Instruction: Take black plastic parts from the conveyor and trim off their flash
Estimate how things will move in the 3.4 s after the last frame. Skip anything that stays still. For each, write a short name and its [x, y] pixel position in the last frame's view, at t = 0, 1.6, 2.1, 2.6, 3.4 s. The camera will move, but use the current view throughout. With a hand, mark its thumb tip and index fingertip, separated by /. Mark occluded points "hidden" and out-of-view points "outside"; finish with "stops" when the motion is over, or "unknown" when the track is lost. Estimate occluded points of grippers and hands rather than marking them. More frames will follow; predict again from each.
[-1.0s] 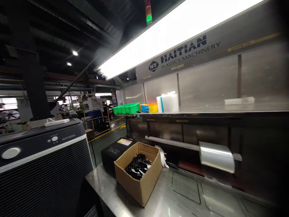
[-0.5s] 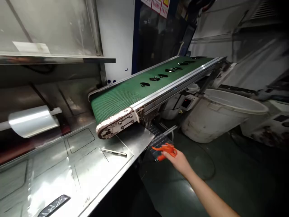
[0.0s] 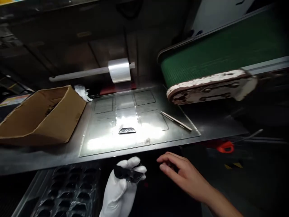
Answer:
slim utility knife: [177, 121] [172, 121] [165, 120] [130, 121] [168, 119]
glossy black plastic part: [128, 174] [128, 123] stops
right hand: [164, 167]/[161, 165] [179, 122]/[176, 119] [167, 123]/[167, 121] [134, 121]/[134, 123] [176, 132]/[172, 124]

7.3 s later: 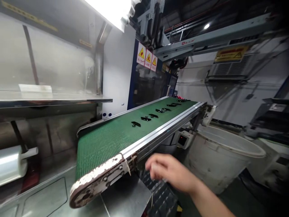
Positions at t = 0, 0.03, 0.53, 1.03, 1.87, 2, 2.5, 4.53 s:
glossy black plastic part: [136, 124] [136, 124] [129, 123] hidden hidden hidden hidden hidden
right hand: [148, 160]/[146, 162] [149, 147]/[147, 151] [131, 125]/[131, 125] unknown

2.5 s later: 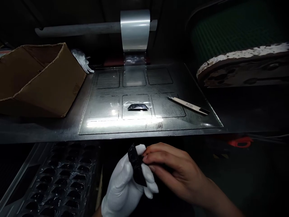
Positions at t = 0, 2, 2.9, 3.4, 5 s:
slim utility knife: [188, 105] [181, 101] [142, 161] [143, 166] [147, 152]
glossy black plastic part: [136, 165] [130, 153] [136, 167] [138, 172] [141, 172]
left hand: [129, 160]/[143, 149] [124, 151]/[138, 142] [128, 164]/[144, 151] [131, 163]/[142, 152] [142, 163]/[149, 163]
right hand: [153, 168]/[144, 159] [188, 102]/[183, 98] [149, 164]/[140, 160] [153, 174]/[142, 169] [159, 154]/[149, 149]

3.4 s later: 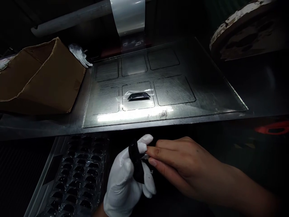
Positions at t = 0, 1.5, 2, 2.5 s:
slim utility knife: [145, 157] [150, 142] [149, 146] [152, 147]
glossy black plastic part: [136, 162] [141, 162] [142, 166] [121, 149]
left hand: [129, 153]/[142, 142] [141, 153]/[151, 153] [140, 152]/[156, 157] [117, 149]/[123, 139]
right hand: [154, 164]/[142, 159] [161, 144]/[151, 139] [167, 151]/[167, 155] [154, 149]/[149, 144]

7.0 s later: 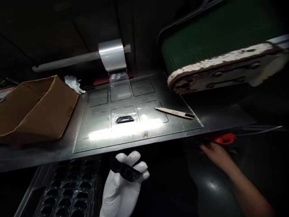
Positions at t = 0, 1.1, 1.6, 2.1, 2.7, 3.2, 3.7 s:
slim utility knife: [175, 113] [175, 113] [172, 112] [170, 111] [117, 110] [170, 109] [171, 110]
glossy black plastic part: [126, 171] [120, 112] [123, 110] stops
left hand: [116, 172]/[122, 157] [109, 150]/[117, 138] unknown

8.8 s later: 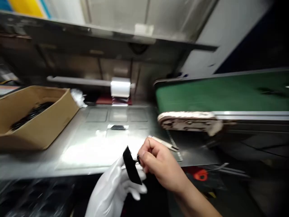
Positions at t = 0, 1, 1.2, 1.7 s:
glossy black plastic part: [132, 166] [110, 192] [115, 192] [115, 197]
left hand: [116, 169]/[134, 167] [99, 188]/[118, 195] [101, 189]/[118, 184] [112, 201]/outside
right hand: [141, 155]/[145, 157] [118, 189]/[114, 185] [126, 188]/[124, 185] [124, 191]/[125, 193]

